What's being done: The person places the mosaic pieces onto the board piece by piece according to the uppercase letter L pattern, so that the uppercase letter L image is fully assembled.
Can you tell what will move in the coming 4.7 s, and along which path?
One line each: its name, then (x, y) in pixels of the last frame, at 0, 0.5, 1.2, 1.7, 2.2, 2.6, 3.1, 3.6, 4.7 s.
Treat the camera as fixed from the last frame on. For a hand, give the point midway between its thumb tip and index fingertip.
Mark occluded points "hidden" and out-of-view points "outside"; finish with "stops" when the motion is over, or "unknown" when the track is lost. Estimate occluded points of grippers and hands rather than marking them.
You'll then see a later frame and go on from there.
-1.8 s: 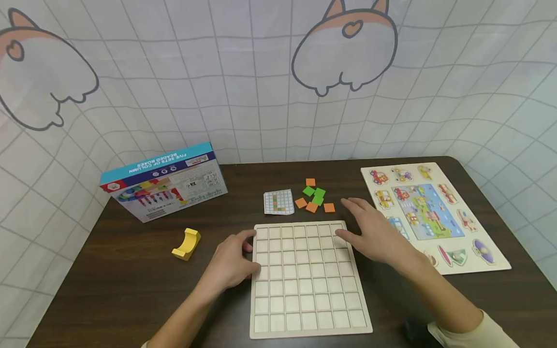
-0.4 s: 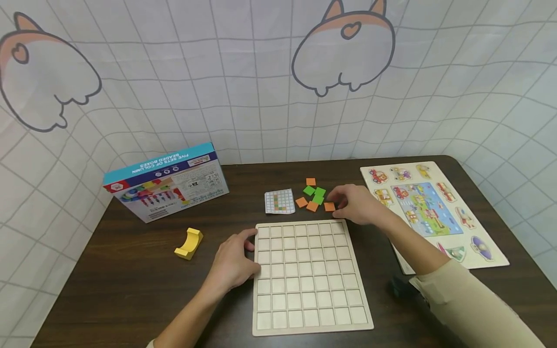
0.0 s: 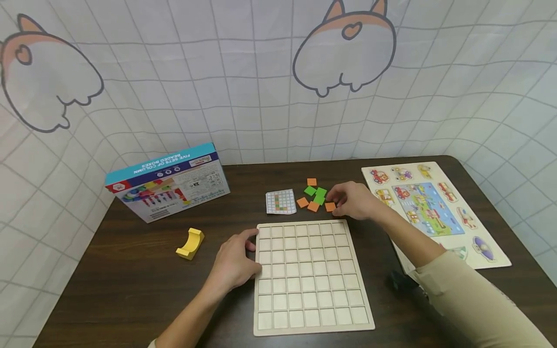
orange square mosaic tile: (330, 207) (330, 207) (331, 207) (330, 207) (331, 207) (330, 207) (324, 208) (317, 212) (301, 226)
right hand: (328, 205) (328, 207) (327, 207) (328, 208) (329, 207) (328, 207) (323, 208) (315, 212) (301, 229)

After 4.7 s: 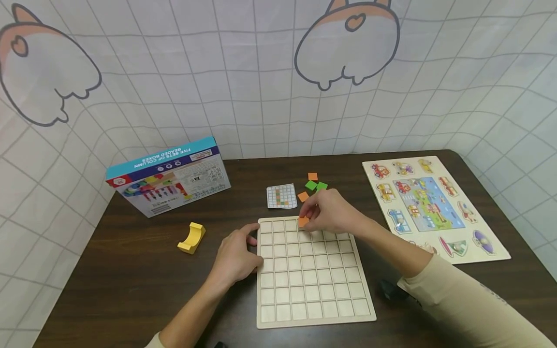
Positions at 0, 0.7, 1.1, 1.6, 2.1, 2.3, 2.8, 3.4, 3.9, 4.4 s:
orange square mosaic tile: (303, 221) (297, 230) (294, 234) stops
right hand: (302, 224) (297, 231) (293, 234) stops

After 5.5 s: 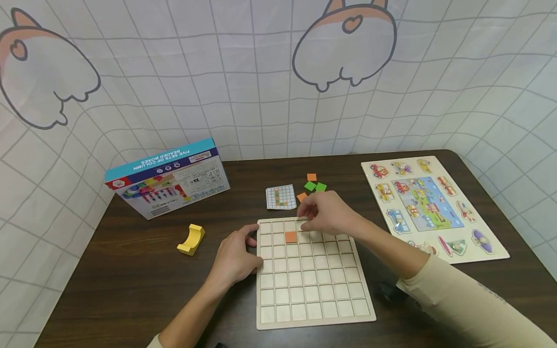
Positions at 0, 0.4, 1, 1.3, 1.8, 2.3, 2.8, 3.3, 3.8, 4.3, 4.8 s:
right hand: (301, 222) (307, 214) (319, 199) (323, 195) (322, 194) (318, 196) (317, 196) (316, 196) (317, 195) (321, 195) (325, 196)

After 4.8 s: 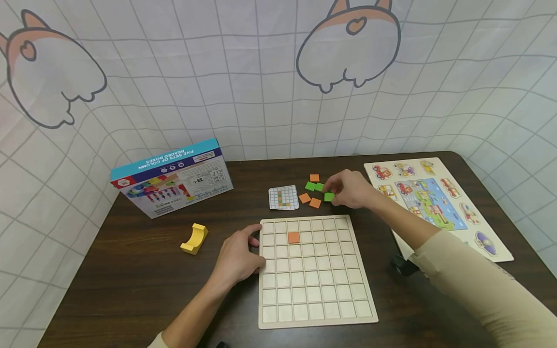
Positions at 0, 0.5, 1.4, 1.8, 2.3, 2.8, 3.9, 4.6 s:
green square mosaic tile: (329, 196) (332, 197) (329, 204) (323, 206) (316, 213) (308, 223) (299, 243) (296, 249)
right hand: (327, 197) (330, 197) (328, 203) (323, 206) (315, 212) (307, 223) (299, 243) (295, 247)

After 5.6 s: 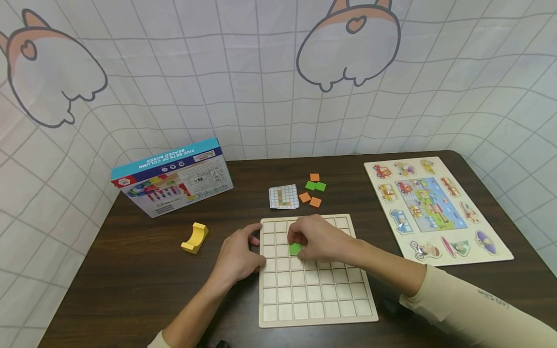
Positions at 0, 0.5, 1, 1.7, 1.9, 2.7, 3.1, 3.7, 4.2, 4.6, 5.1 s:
right hand: (295, 248) (294, 248) (293, 248) (294, 245) (294, 242) (297, 229) (299, 223) (302, 216) (308, 211) (312, 206) (316, 203)

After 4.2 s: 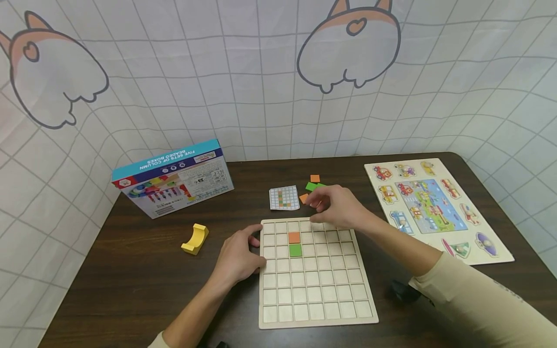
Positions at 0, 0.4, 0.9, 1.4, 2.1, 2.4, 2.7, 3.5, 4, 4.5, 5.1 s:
right hand: (308, 212) (312, 207) (316, 204) stops

